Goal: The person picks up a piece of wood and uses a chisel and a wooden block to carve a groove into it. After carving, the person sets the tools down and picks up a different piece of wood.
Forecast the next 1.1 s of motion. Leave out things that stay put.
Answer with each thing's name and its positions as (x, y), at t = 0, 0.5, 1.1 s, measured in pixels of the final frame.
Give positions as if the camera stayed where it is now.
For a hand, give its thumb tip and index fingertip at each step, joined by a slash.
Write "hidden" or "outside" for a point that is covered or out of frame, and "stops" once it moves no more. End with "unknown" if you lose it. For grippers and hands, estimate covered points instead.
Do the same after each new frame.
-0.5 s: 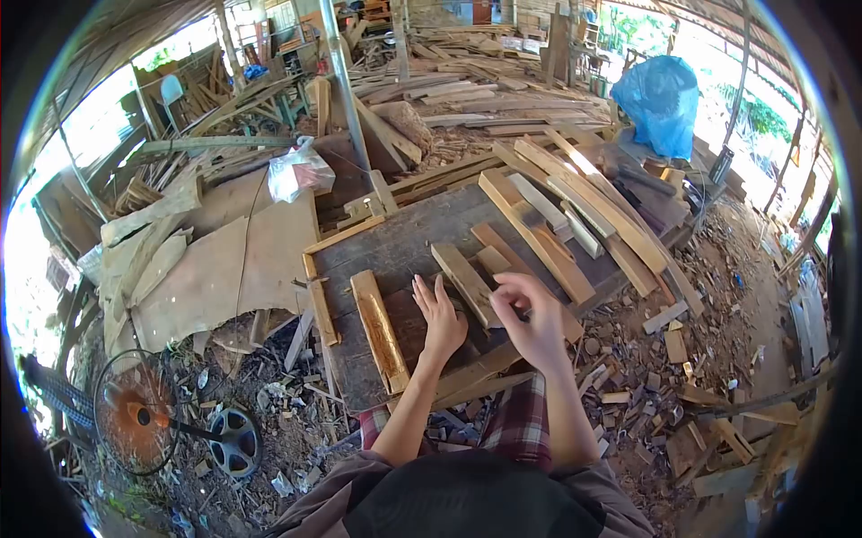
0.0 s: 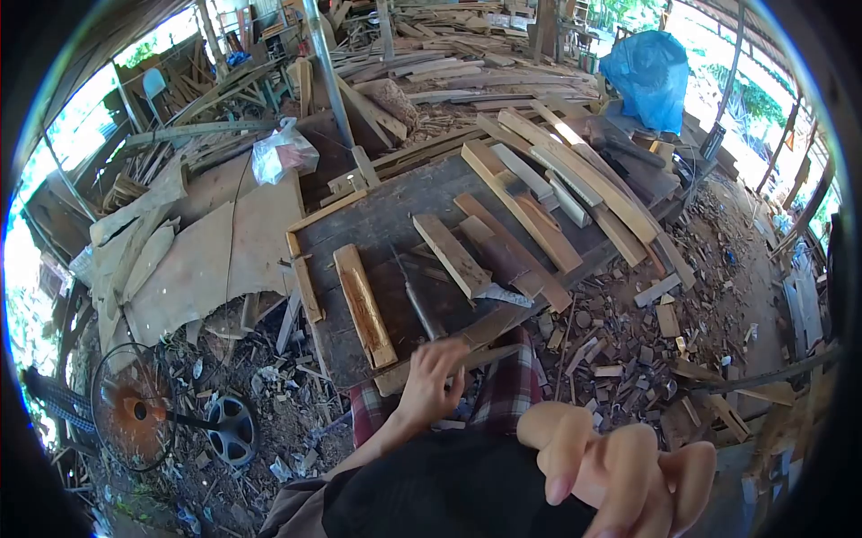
left hand: (459, 372)/(466, 350) (460, 434)/(459, 429) (450, 425)/(447, 422)
right hand: outside/(659, 523) outside (688, 518)/(702, 465)

